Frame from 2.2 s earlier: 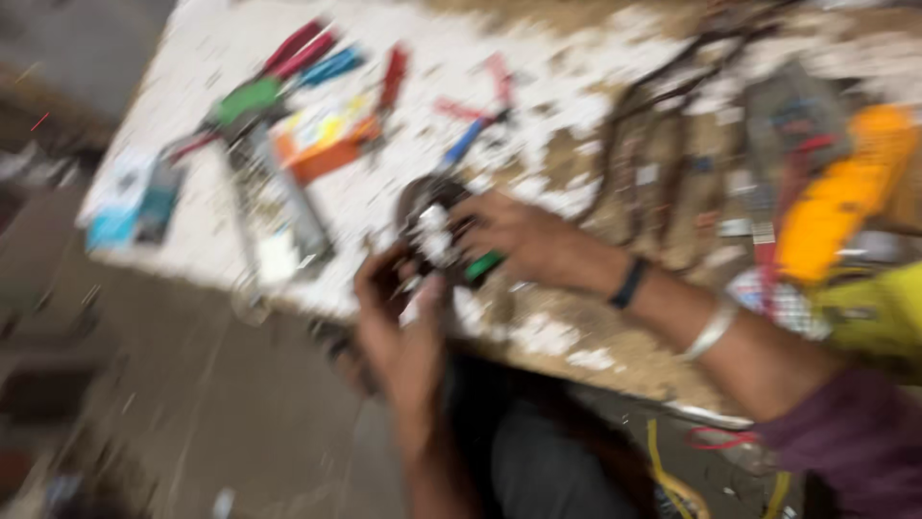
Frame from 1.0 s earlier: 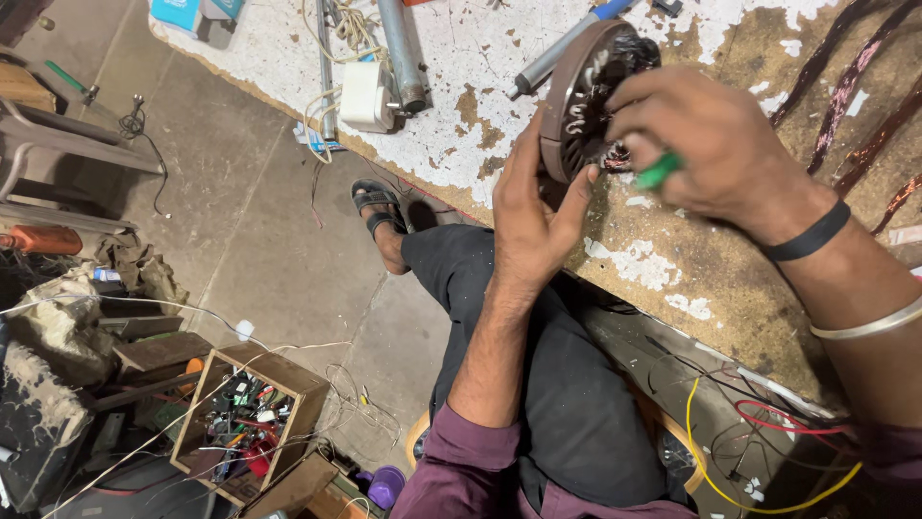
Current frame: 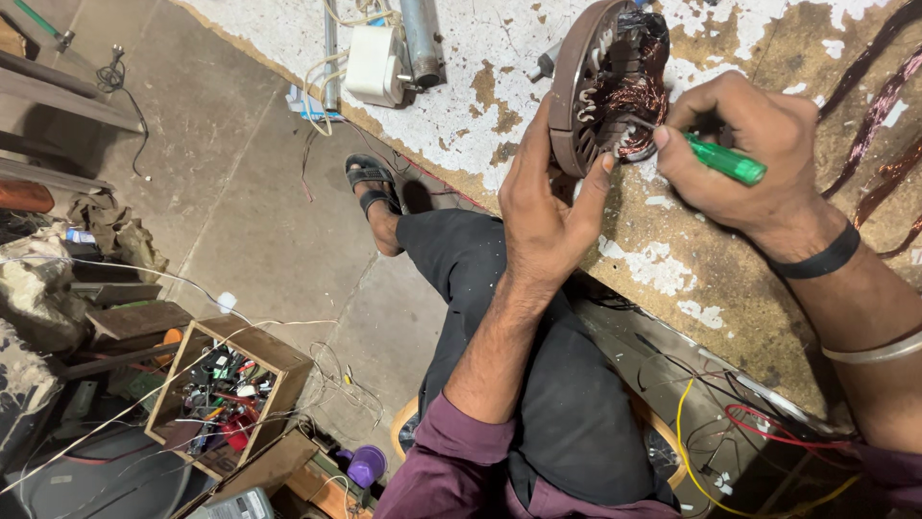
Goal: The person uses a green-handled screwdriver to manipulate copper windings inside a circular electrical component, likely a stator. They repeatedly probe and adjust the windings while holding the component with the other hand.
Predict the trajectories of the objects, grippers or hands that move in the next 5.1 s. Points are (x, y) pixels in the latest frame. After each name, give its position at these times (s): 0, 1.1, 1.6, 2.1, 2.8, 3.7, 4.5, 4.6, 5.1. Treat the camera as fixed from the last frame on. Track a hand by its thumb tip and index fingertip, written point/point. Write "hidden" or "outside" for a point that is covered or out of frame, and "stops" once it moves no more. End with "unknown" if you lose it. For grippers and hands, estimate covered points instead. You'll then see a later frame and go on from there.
round motor stator with copper windings: (609, 87) (621, 85) (605, 103) (584, 99) (565, 99) (598, 105) (626, 105) (612, 108) (593, 103)
green-handled screwdriver: (709, 153) (691, 146) (728, 186) (703, 182) (686, 159) (655, 176) (641, 171) (628, 172) (634, 163)
left hand: (607, 159)/(553, 97) (610, 158)/(566, 93) (588, 173)/(567, 136) (584, 164)/(556, 128) (576, 157)/(546, 127) (600, 178)/(564, 134) (618, 191)/(594, 125) (616, 187)/(590, 132) (600, 179)/(567, 129)
right hand: (659, 134)/(685, 128) (657, 135)/(661, 122) (696, 158)/(682, 163) (669, 154)/(662, 160) (650, 141)/(637, 136) (648, 163)/(614, 140) (664, 167)/(657, 145) (659, 164)/(648, 141) (647, 172)/(634, 119)

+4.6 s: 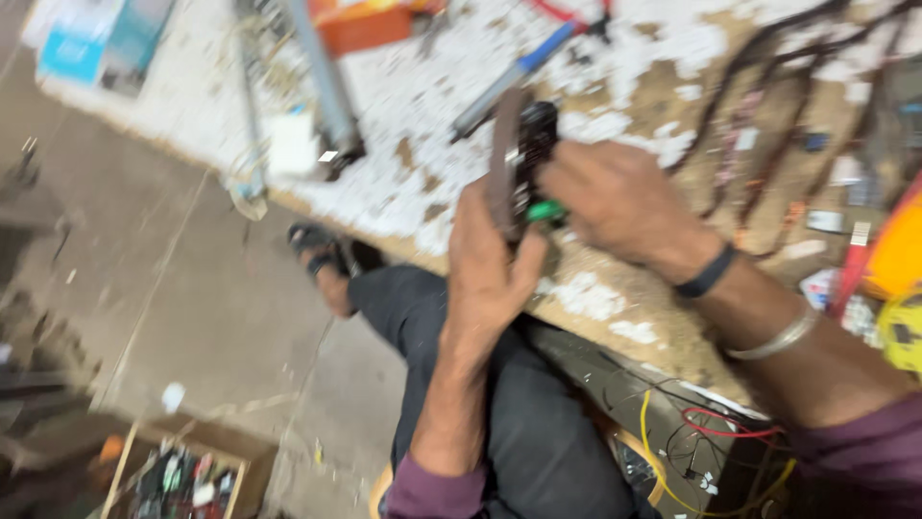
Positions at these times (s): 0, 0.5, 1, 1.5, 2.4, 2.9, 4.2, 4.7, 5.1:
round motor stator with copper windings: (520, 159) (504, 157) (501, 160) (541, 162) (517, 146) (503, 148) (506, 151) (505, 156) (489, 155)
green-handled screwdriver: (546, 211) (549, 202) (536, 204) (581, 176) (563, 202) (659, 161) (621, 167) (575, 209) (550, 204)
left hand: (537, 225)/(505, 182) (523, 220)/(486, 181) (516, 224)/(490, 185) (552, 239)/(518, 180) (524, 213)/(493, 176) (520, 207)/(480, 180) (548, 213)/(493, 190) (551, 217)/(494, 181) (541, 211)/(481, 176)
right hand: (570, 199)/(556, 182) (561, 208)/(540, 166) (564, 206)/(550, 191) (582, 175)/(572, 155) (554, 192)/(544, 178) (607, 126)/(612, 133) (564, 162)/(564, 157) (541, 194)/(537, 188) (539, 213)/(531, 180)

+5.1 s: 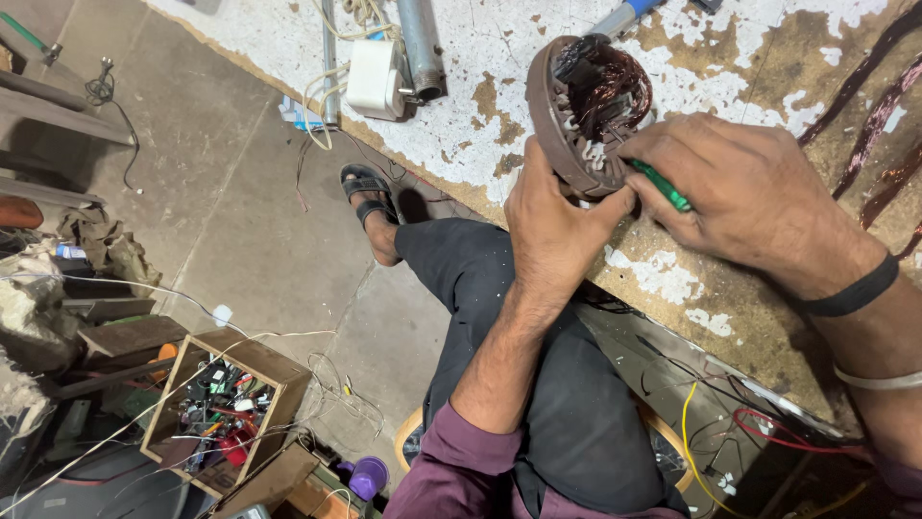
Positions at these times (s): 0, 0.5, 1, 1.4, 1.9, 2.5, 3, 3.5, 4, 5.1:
round motor stator with copper windings: (588, 112) (585, 111) (570, 114) (575, 113) (578, 111) (608, 116) (603, 116) (611, 119) (617, 126) (617, 126)
green-handled screwdriver: (651, 177) (667, 185) (650, 170) (751, 161) (778, 140) (653, 177) (667, 187) (662, 189) (666, 178) (669, 152)
left hand: (636, 184)/(574, 135) (611, 179)/(562, 118) (603, 178)/(556, 126) (596, 180)/(552, 120) (594, 175)/(559, 115) (612, 194)/(589, 141) (615, 188)/(586, 131) (615, 203)/(588, 152) (619, 203)/(599, 158) (619, 200)/(607, 149)
right hand: (635, 187)/(634, 147) (649, 175)/(635, 148) (645, 176)/(623, 148) (697, 138)/(698, 126) (705, 126)/(686, 130) (654, 161)/(631, 139) (659, 164)/(642, 135) (629, 152)/(641, 135) (622, 134)/(653, 126) (631, 136)/(676, 110)

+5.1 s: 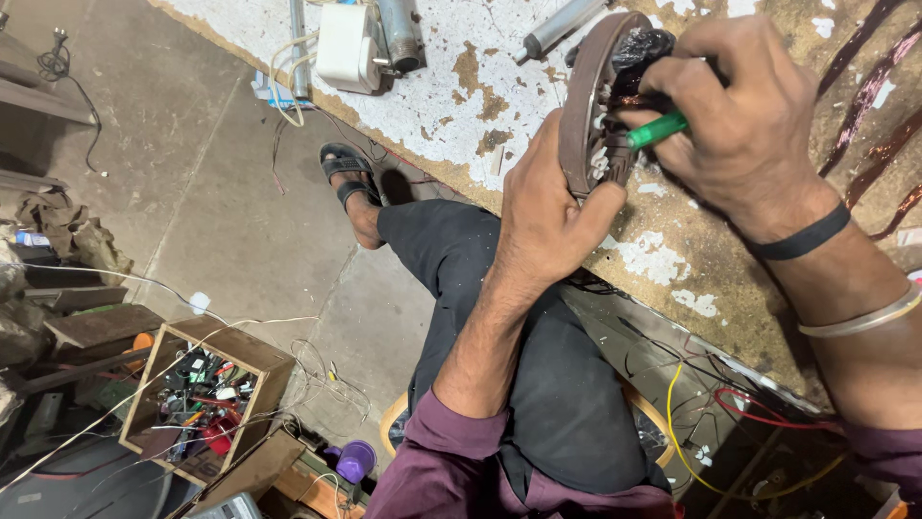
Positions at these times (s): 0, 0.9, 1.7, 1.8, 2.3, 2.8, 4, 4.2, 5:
round motor stator with copper windings: (609, 101) (596, 98) (591, 140) (587, 147) (578, 144) (590, 139) (603, 140) (610, 137) (616, 141)
green-handled screwdriver: (661, 128) (684, 126) (691, 130) (685, 142) (677, 110) (681, 120) (705, 91) (711, 84) (707, 74)
left hand: (611, 178)/(598, 124) (590, 173)/(570, 98) (574, 161)/(566, 126) (569, 168)/(568, 125) (558, 170)/(559, 123) (600, 157)/(511, 67) (632, 167)/(531, 74) (623, 160)/(533, 77) (629, 164)/(543, 59)
right hand: (623, 112)/(669, 84) (641, 133)/(655, 47) (632, 161)/(656, 86) (629, 169)/(657, 110) (618, 179)/(643, 84) (615, 178)/(605, 106) (692, 81)/(599, 99) (698, 75)/(600, 95) (680, 64)/(640, 104)

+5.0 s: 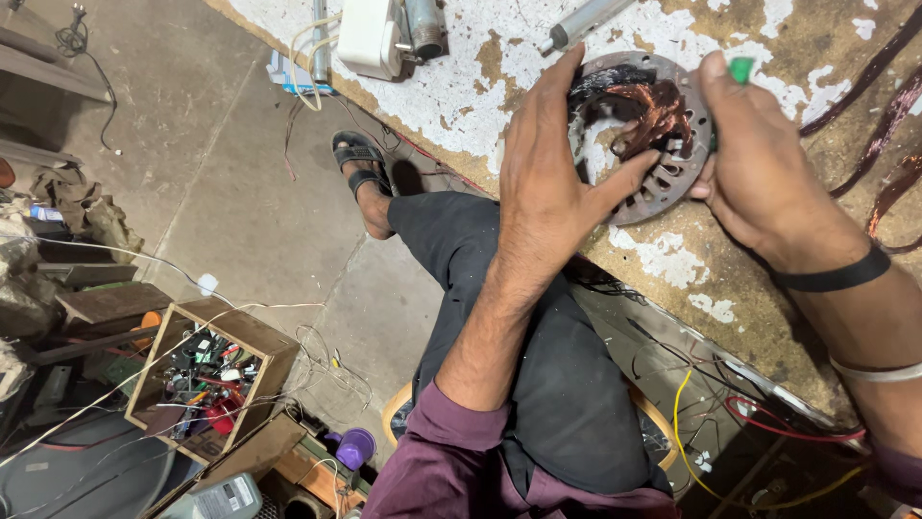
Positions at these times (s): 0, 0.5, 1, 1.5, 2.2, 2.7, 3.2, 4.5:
round motor stator with copper windings: (640, 137) (628, 146) (617, 157) (640, 154) (636, 143) (645, 151) (690, 135) (723, 134)
green-handled screwdriver: (740, 71) (708, 110) (677, 105) (701, 76) (691, 85) (697, 103) hidden hidden
left hand: (652, 161)/(570, 48) (620, 150)/(571, 64) (606, 148)/(575, 71) (559, 160)/(504, 48) (627, 178)/(599, 65) (626, 142)/(597, 80) (639, 196)/(621, 68) (648, 199)/(617, 97)
right hand: (713, 58)/(667, 100) (643, 135)/(640, 131) (630, 177)/(659, 72) (635, 156)/(677, 61) (651, 130)/(635, 77) (650, 139)/(644, 99) (667, 152)/(650, 76) (665, 113)/(654, 90)

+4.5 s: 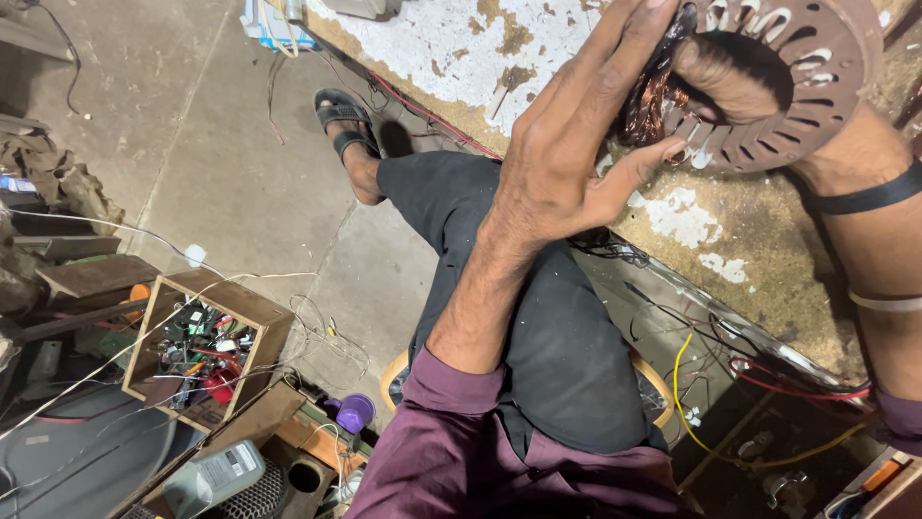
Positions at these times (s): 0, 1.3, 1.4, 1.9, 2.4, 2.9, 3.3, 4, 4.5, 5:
round motor stator with copper windings: (756, 75) (596, 75) (599, 81) (597, 79) (598, 77) (598, 80) (600, 78) (619, 79) (607, 78) (592, 70)
green-handled screwdriver: hidden (817, 32) (808, 49) (773, 116) (731, 122) (721, 138) (729, 122) (696, 137) (670, 145) (642, 138)
left hand: (672, 150)/(645, 29) (630, 115)/(563, 1) (631, 121)/(566, 3) (630, 115)/(562, 4) (634, 111)/outside (631, 110)/outside (637, 115)/outside (565, 154)/(573, 4) (582, 118)/outside (564, 112)/outside
right hand: (687, 55)/(674, 31) outside/(790, 33) (819, 19)/(800, 41) (758, 128)/(754, 94) (729, 145)/(709, 122) (717, 150)/(689, 133) (728, 132)/(703, 116) (728, 153)/(691, 135) (712, 163)/(681, 140) (697, 173)/(665, 136)

